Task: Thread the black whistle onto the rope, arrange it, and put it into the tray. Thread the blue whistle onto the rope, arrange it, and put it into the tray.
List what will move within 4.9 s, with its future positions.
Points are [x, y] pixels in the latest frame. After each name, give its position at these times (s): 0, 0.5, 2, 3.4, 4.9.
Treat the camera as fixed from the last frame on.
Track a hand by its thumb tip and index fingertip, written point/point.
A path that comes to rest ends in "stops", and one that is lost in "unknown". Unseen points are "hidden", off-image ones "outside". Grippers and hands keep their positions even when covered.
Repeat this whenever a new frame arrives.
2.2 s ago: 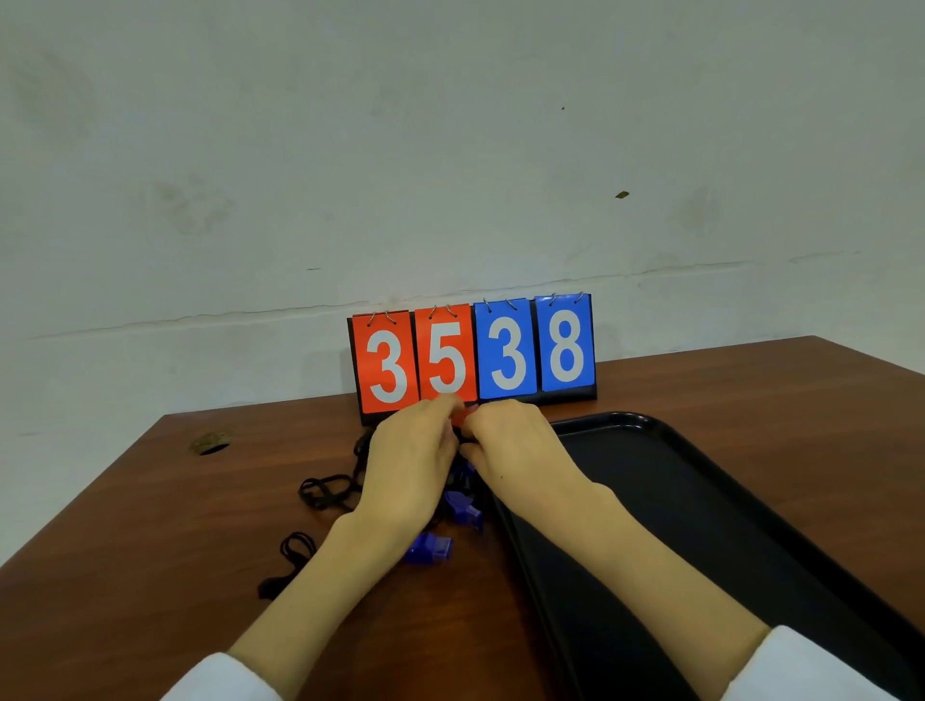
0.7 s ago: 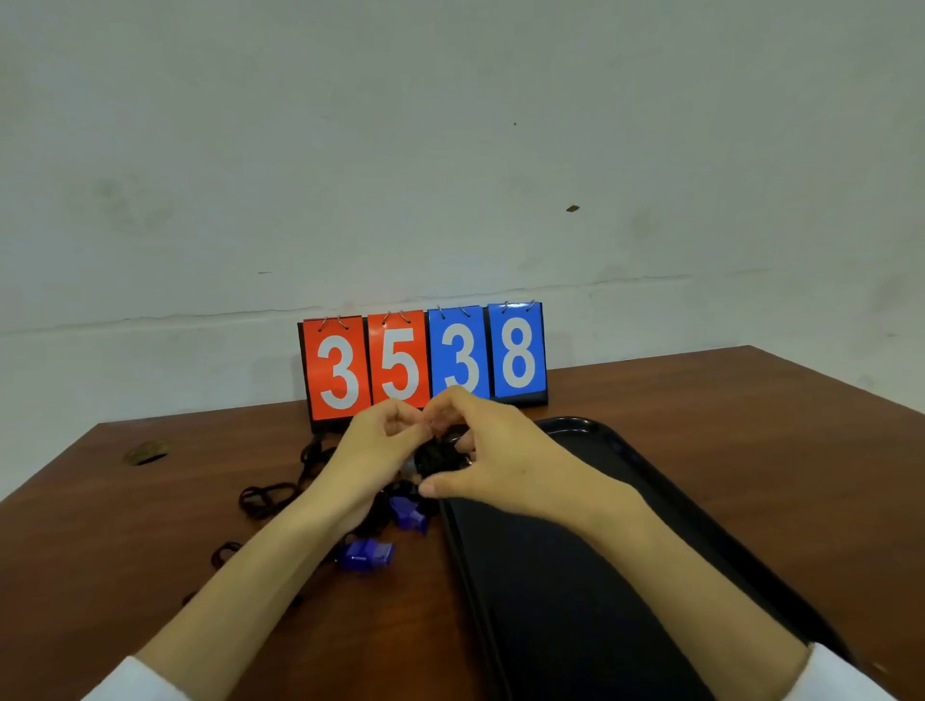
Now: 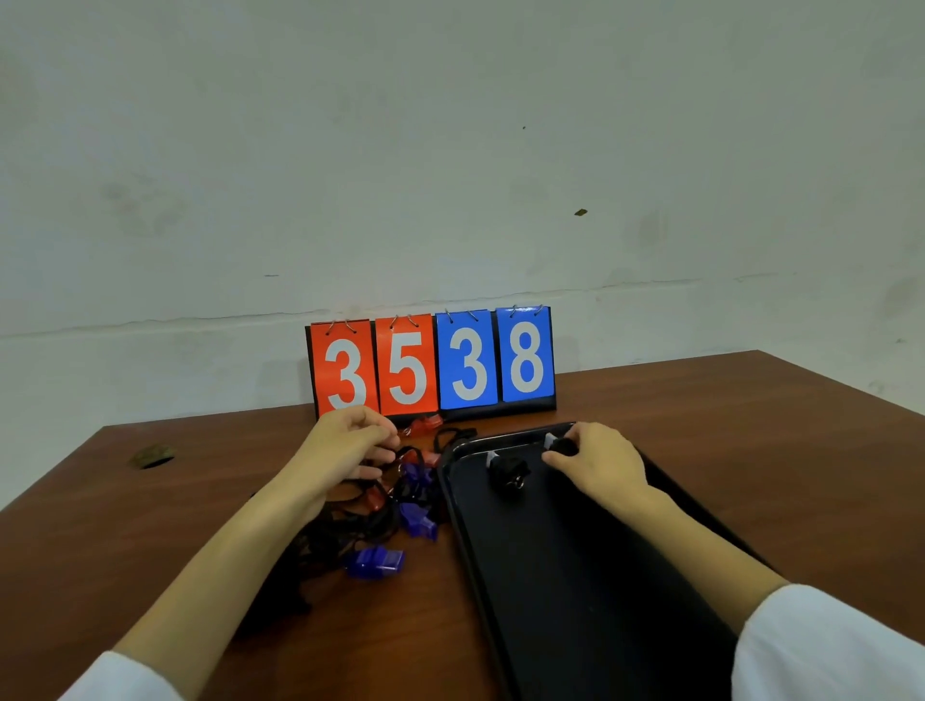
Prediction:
black whistle with black cord: [561, 449] hidden [571, 468] stops
black whistle with black cord: hidden hidden [331, 345] [365, 363] [482, 393]
left hand: [388, 424]/[398, 431] [383, 465]/[394, 464] [332, 350]/[350, 347] [359, 354]/[369, 365] [412, 498]/[435, 463]
right hand: [542, 449]/[564, 443] [525, 429]/[547, 406] [422, 510]/[418, 457] [354, 497]/[337, 472] [483, 405]/[472, 394]

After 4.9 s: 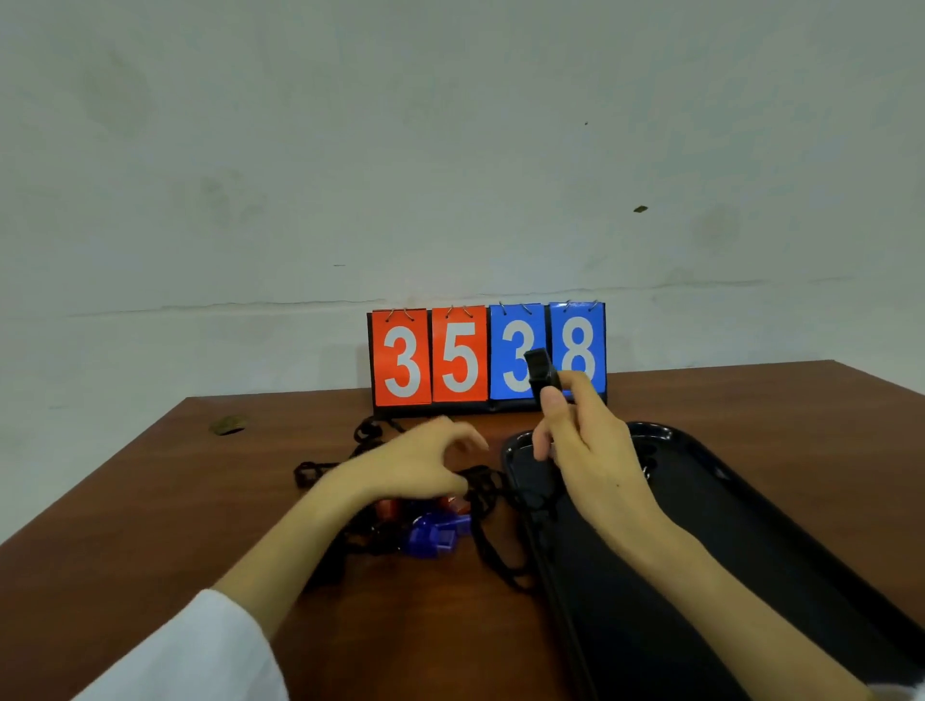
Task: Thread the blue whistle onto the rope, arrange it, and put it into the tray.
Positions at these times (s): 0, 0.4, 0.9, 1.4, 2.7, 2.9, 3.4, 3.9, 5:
black whistle with black cord: [542, 374] [544, 410] [546, 375] [623, 383] [558, 413] [539, 448] [492, 471] [554, 400] [489, 482]
left hand: [466, 476]/[488, 445] [439, 395]/[441, 392] [446, 436]/[444, 417] [553, 437]/[566, 448] [546, 441]/[542, 467] [541, 450]/[530, 460] [521, 427]/[507, 453] [525, 418]/[518, 466] [519, 363]/[545, 393]
right hand: [544, 385]/[531, 376] [541, 411]/[549, 403] [543, 386]/[537, 379] [618, 388]/[596, 390] [564, 431]/[570, 415] [541, 460]/[540, 446] [510, 482]/[505, 466] [564, 421]/[567, 405] [510, 490]/[505, 473]

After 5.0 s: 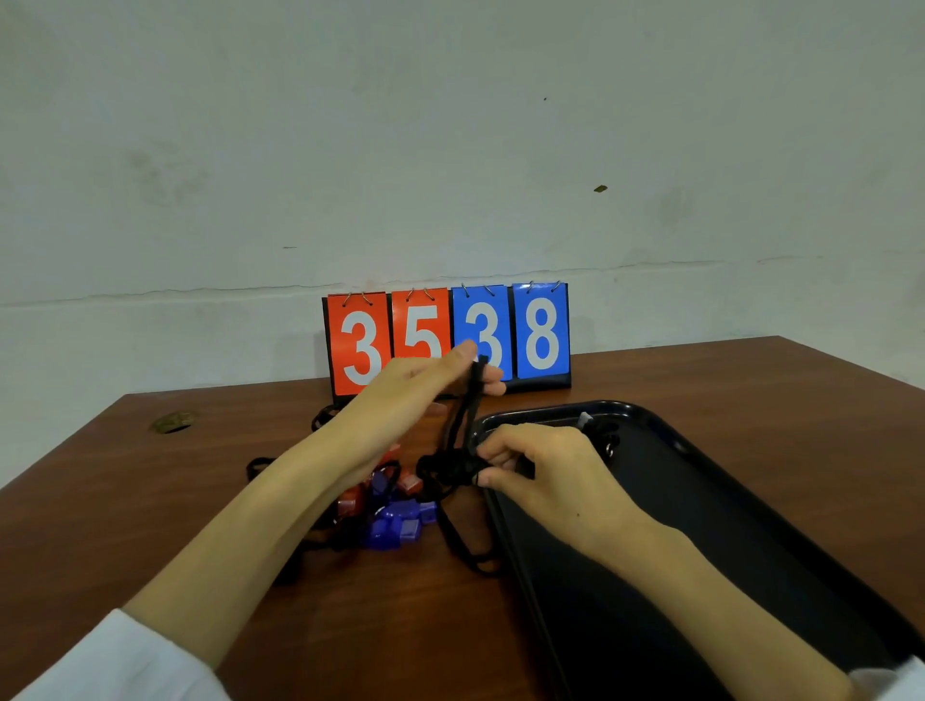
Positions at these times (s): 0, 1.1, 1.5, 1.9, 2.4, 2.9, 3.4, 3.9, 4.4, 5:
black whistle with black cord: [451, 467] [475, 431] [482, 433] [474, 422] [494, 414] [498, 439] [443, 468] [502, 393] [500, 441] [444, 464]
left hand: [478, 342]/[507, 372] [415, 342]/[437, 331] [401, 418]/[402, 427] [473, 427]/[490, 437] [490, 428]/[501, 448] [498, 427]/[475, 458] [460, 404]/[430, 433] [470, 413]/[470, 450] [514, 458]/[495, 475] [472, 408]/[447, 447]
right hand: [473, 474]/[468, 457] [493, 452]/[490, 457] [499, 455]/[495, 459] [490, 452]/[483, 459] [508, 436]/[505, 427] [507, 446]/[506, 432] [462, 475]/[453, 460] [515, 413]/[519, 395] [499, 452]/[496, 435] [467, 472]/[457, 458]

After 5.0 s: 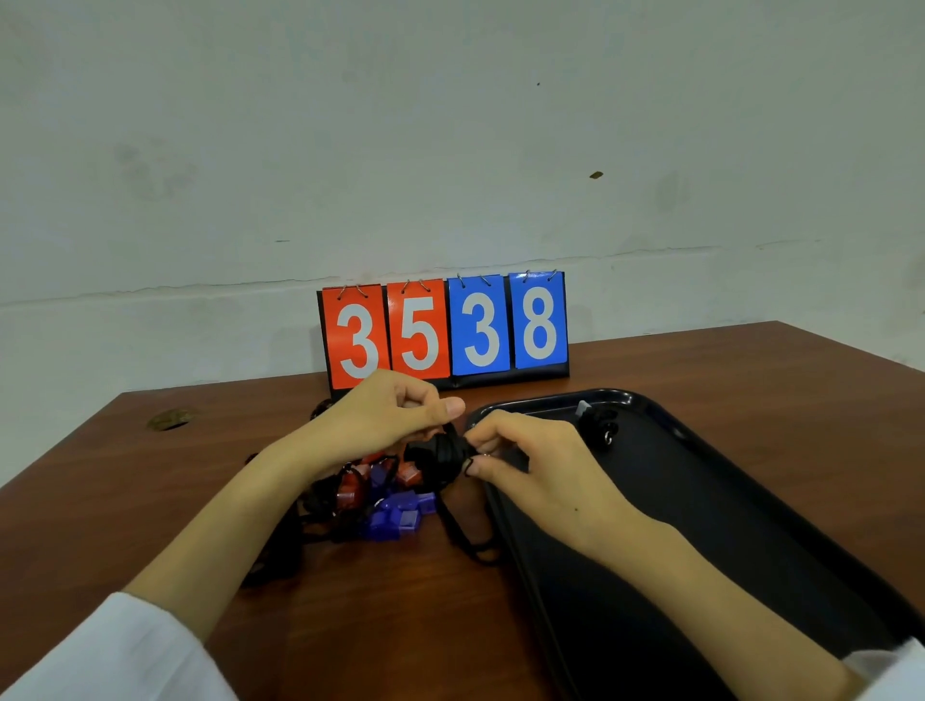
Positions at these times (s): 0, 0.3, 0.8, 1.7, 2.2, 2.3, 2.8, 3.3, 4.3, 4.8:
black whistle with black cord: [442, 454] [478, 399] [510, 390] [487, 414] [478, 438] [477, 439] [479, 447] [482, 423] [495, 417] [494, 425]
left hand: [469, 397]/[445, 437] [463, 396]/[458, 438] [493, 392]/[505, 375] [482, 390]/[490, 383] [486, 399]/[487, 399] [485, 400]/[486, 402] [467, 430]/[481, 424] [472, 403]/[473, 403] [481, 403]/[488, 386] [482, 410]/[486, 404]
right hand: [465, 462]/[456, 447] [491, 419]/[488, 401] [523, 404]/[528, 392] [497, 438]/[500, 418] [496, 450]/[489, 427] [497, 450]/[491, 427] [498, 459]/[482, 436] [486, 431]/[484, 405] [486, 433]/[494, 405] [490, 438]/[488, 415]

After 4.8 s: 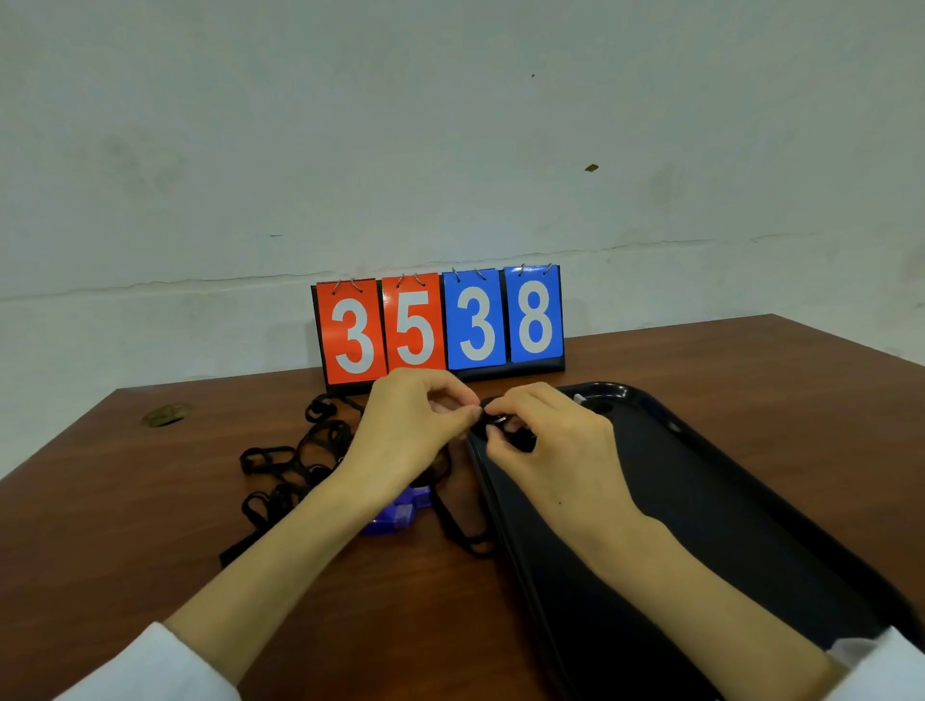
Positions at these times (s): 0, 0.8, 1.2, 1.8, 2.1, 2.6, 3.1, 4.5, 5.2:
black whistle with black cord: [597, 414] [597, 414] [597, 414] [597, 414] [597, 414] [597, 414] [597, 414] [579, 419] [574, 425]
black whistle with black cord: [490, 421] [478, 432] [481, 430] [466, 443] [465, 447] [471, 445] [520, 438] [624, 404] [634, 420]
left hand: [477, 406]/[482, 400] [465, 413]/[477, 407] [474, 415]/[486, 407] [454, 436]/[474, 436] [457, 418]/[465, 426] [474, 399]/[478, 404] [533, 383]/[537, 388] [586, 427]/[579, 391] [379, 458]/[398, 447]
right hand: [485, 433]/[483, 410] [486, 435]/[484, 417] [486, 434]/[488, 417] [472, 449]/[469, 424] [472, 453]/[476, 436] [465, 463]/[474, 437] [505, 462]/[502, 450] [606, 414]/[626, 403] [475, 445]/[473, 448]

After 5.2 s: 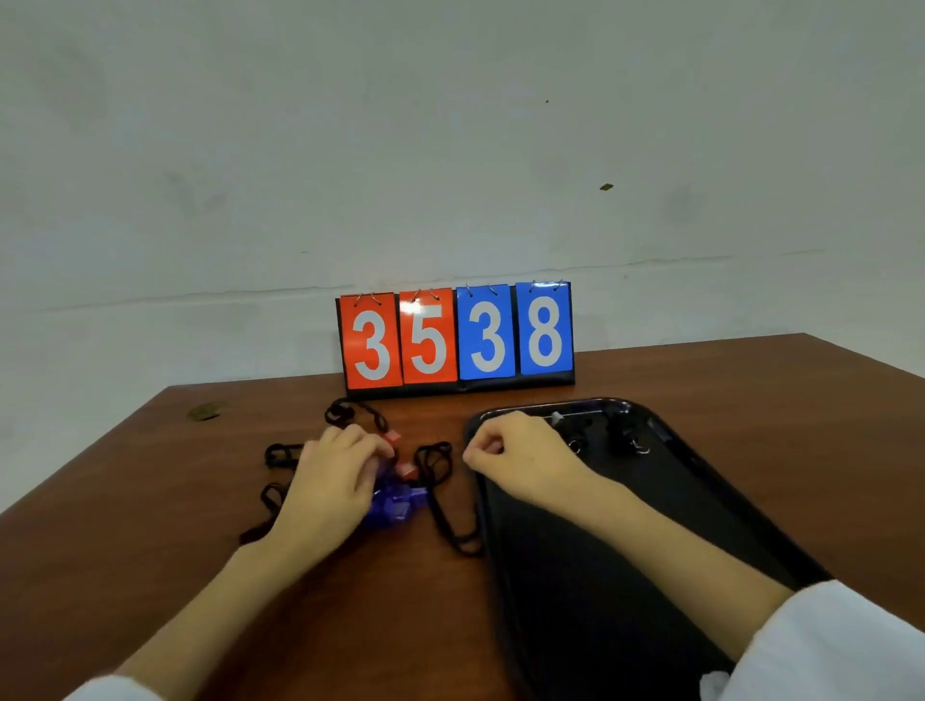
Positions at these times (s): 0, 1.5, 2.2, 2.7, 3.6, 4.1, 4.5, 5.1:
blue whistle with black cord: [383, 510] [485, 392] [574, 366] [594, 368] [458, 356] [491, 336] [504, 350] [507, 349]
left hand: [378, 457]/[397, 448] [316, 447]/[302, 419] [299, 474]/[299, 458] [299, 468]/[302, 432] [447, 356]/[469, 372] [462, 395]/[462, 401] [370, 327]/[383, 387] [479, 431]/[487, 431]
right hand: [463, 449]/[462, 452] [466, 391]/[475, 386] [556, 359]/[576, 369] [580, 358]/[599, 368] [459, 345]/[455, 354] [486, 348]/[476, 348] [506, 356]/[504, 349] [505, 358]/[488, 353]

